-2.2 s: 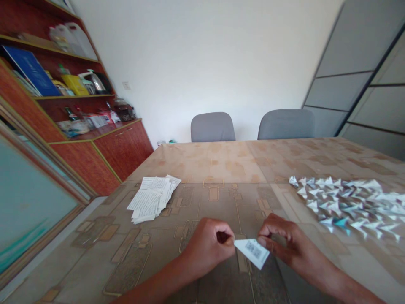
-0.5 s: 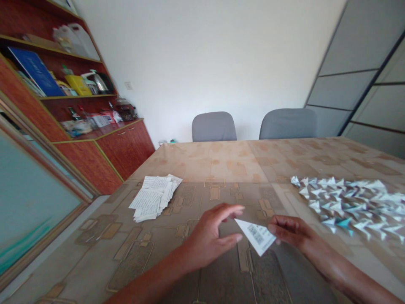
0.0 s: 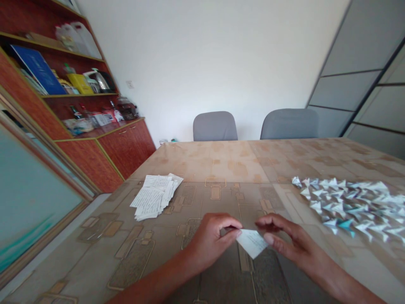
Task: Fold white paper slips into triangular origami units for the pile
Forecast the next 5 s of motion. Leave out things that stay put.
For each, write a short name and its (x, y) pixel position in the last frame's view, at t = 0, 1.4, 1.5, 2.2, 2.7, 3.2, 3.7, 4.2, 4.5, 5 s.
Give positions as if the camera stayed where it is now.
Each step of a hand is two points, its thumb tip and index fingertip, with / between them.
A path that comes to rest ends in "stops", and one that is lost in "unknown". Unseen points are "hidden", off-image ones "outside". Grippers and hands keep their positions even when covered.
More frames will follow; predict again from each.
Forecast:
left hand: (241, 231)/(245, 235) (246, 262)/(240, 263) (244, 259)/(240, 261) (238, 252)/(237, 254) (238, 251)/(236, 254) (252, 259)/(252, 254) (254, 259)/(253, 252) (251, 258)/(255, 252) (250, 256)/(258, 247) (253, 261)/(257, 250)
right hand: (263, 235)/(257, 231) (267, 248)/(267, 258) (264, 249)/(269, 260) (256, 238)/(266, 246) (257, 239)/(266, 245) (264, 227)/(270, 240) (263, 237)/(271, 243) (266, 240)/(271, 246) stops

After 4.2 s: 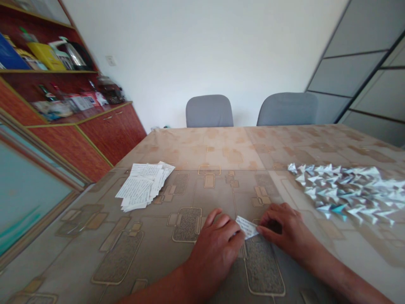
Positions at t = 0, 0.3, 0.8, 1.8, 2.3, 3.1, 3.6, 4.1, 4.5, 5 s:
left hand: (244, 244)/(248, 239) (243, 243)/(252, 234) (246, 248)/(250, 236) (239, 253)/(240, 244) (231, 259)/(233, 251) (230, 258)/(232, 250) (232, 257)/(235, 252) (240, 249)/(240, 244) (231, 252)/(232, 250) (226, 253)/(234, 247)
right hand: (259, 226)/(264, 231) (258, 223)/(263, 231) (260, 224)/(264, 229) (260, 226)/(262, 229) (258, 224)/(259, 225) (267, 223)/(259, 207) (261, 223)/(254, 206) (262, 224)/(254, 207) (246, 230)/(241, 210) (264, 220)/(256, 209)

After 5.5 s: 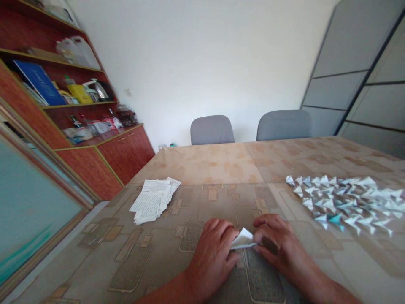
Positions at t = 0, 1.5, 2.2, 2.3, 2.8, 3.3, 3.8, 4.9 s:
left hand: (237, 250)/(241, 240) (244, 270)/(240, 256) (243, 255)/(241, 255) (244, 259)/(241, 256) (242, 263)/(245, 256) (231, 264)/(233, 261) (226, 264)/(232, 259) (242, 248)/(239, 248)
right hand: (258, 244)/(258, 247) (252, 255)/(251, 258) (251, 243)/(248, 229) (250, 243)/(247, 224) (261, 243)/(253, 218) (259, 241)/(252, 221) (257, 243)/(245, 235) (250, 243)/(253, 249)

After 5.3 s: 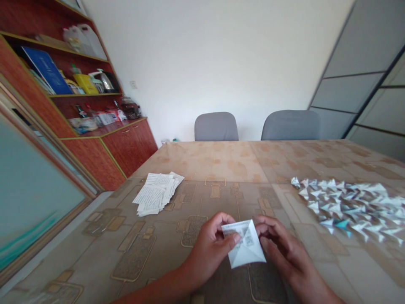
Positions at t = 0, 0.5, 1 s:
folded white printed paper slip: (244, 244) (242, 249) (245, 252)
left hand: (241, 237)/(235, 235) (233, 240)/(234, 232) (244, 277)/(240, 256)
right hand: (263, 238)/(253, 222) (254, 252)/(245, 251) (258, 262)/(252, 267)

